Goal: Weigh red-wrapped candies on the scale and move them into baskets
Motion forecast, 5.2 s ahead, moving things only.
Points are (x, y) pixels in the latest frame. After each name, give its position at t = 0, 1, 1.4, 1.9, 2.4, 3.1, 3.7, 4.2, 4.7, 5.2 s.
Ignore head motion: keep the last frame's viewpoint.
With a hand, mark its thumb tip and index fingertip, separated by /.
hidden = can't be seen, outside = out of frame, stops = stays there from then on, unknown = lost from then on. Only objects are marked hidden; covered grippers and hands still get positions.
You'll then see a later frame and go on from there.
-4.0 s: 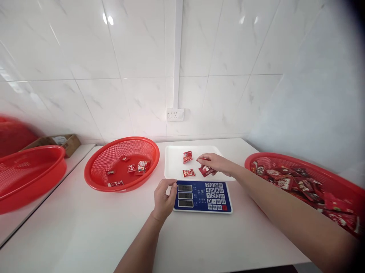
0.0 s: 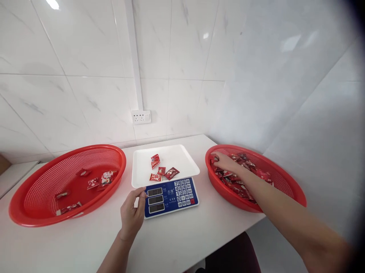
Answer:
red candy with white label: hidden hidden hidden hidden hidden hidden (225, 170) (175, 161) (146, 171) (146, 171)
left hand: (142, 193)/(145, 190) (130, 193)/(130, 186) (131, 192)/(130, 185) (135, 192)/(133, 185) (138, 191)/(136, 184) (139, 191)/(139, 186) (138, 192)/(140, 187) (138, 192)/(140, 188) (130, 191)/(127, 182) (127, 188)/(122, 180)

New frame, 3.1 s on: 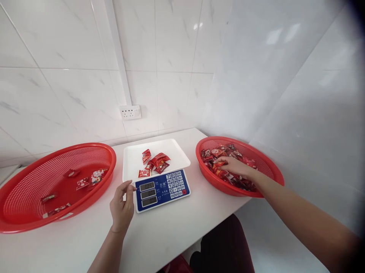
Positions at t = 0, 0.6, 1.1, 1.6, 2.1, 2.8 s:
red candy with white label: hidden (214, 161) (167, 155) (138, 167) stops
left hand: (130, 187)/(130, 182) (130, 187)/(131, 183) (129, 187)/(131, 183) (121, 187)/(118, 179) (117, 185)/(112, 177) (141, 180)/(135, 170)
right hand: (220, 168)/(214, 166) (215, 157)/(218, 162) (171, 152)/(169, 155) (179, 200)/(184, 207) (179, 213)/(181, 220) (179, 213)/(180, 220)

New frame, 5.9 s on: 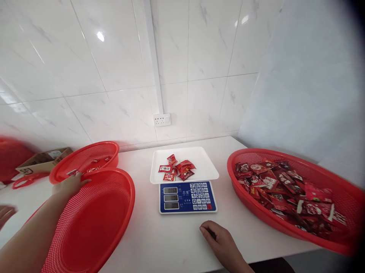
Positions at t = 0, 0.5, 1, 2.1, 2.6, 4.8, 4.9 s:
red plastic basket: (84, 162) (36, 185) (15, 197) stops
orange-red candy with white lettering: (169, 177) (169, 177) (169, 177) (170, 171) (114, 177) stops
red candy with white label: (165, 168) (165, 168) (167, 168) (125, 171) stops
left hand: (90, 176)/(83, 177) (85, 176)/(85, 173) (163, 173)/(171, 162) (174, 174)/(177, 171) (163, 162)/(161, 155) (162, 194)/(165, 193) (161, 194)/(163, 192)
right hand: (201, 227)/(202, 234) (201, 228)/(201, 235) (201, 228)/(202, 236) (200, 228)/(201, 235) (200, 228)/(201, 235) (261, 187)/(257, 180) (261, 178)/(260, 171)

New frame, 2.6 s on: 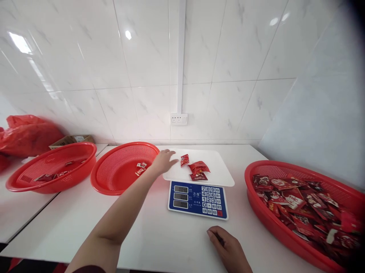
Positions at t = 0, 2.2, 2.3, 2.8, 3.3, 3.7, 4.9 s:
left hand: (176, 159)/(175, 152) (174, 190)/(176, 189) (173, 189)/(175, 188) (173, 189)/(175, 189) (173, 189)/(174, 189) (174, 189)/(176, 189) (175, 191)/(177, 190)
right hand: (208, 230)/(208, 238) (282, 202)/(278, 195) (283, 193)/(284, 185) (294, 186)/(287, 188) (334, 241)/(323, 206) (323, 207)/(318, 195) unknown

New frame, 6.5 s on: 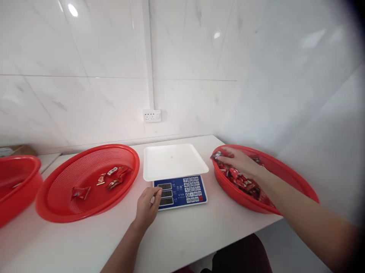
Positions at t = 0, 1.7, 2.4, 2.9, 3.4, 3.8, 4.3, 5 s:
pair of red candies: (221, 155) (175, 166) stops
red candy packet: hidden hidden hidden (215, 159) (171, 188) (176, 164) (171, 162) (171, 162)
red candy with white emblem: hidden hidden hidden (203, 152) (159, 184) (155, 182) (169, 193) (166, 172)
red polka-dot candy packet: hidden hidden hidden (208, 168) (159, 205) (151, 202) (162, 215) (161, 208)
left hand: (159, 192)/(162, 192) (161, 192)/(163, 192) (161, 192)/(162, 192) (165, 195)/(165, 189) (159, 189)/(160, 185) (153, 183)/(154, 184) (168, 193)/(169, 193) (159, 191)/(160, 191)

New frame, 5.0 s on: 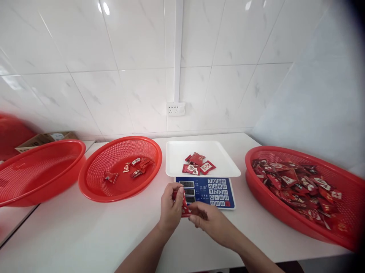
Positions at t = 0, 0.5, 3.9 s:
red polka-dot candy packet: (184, 206) (216, 188) hidden
left hand: (183, 188)/(184, 188) (161, 181)/(159, 174) (168, 180)/(169, 175)
right hand: (188, 213)/(186, 212) (220, 195)/(220, 201) unknown

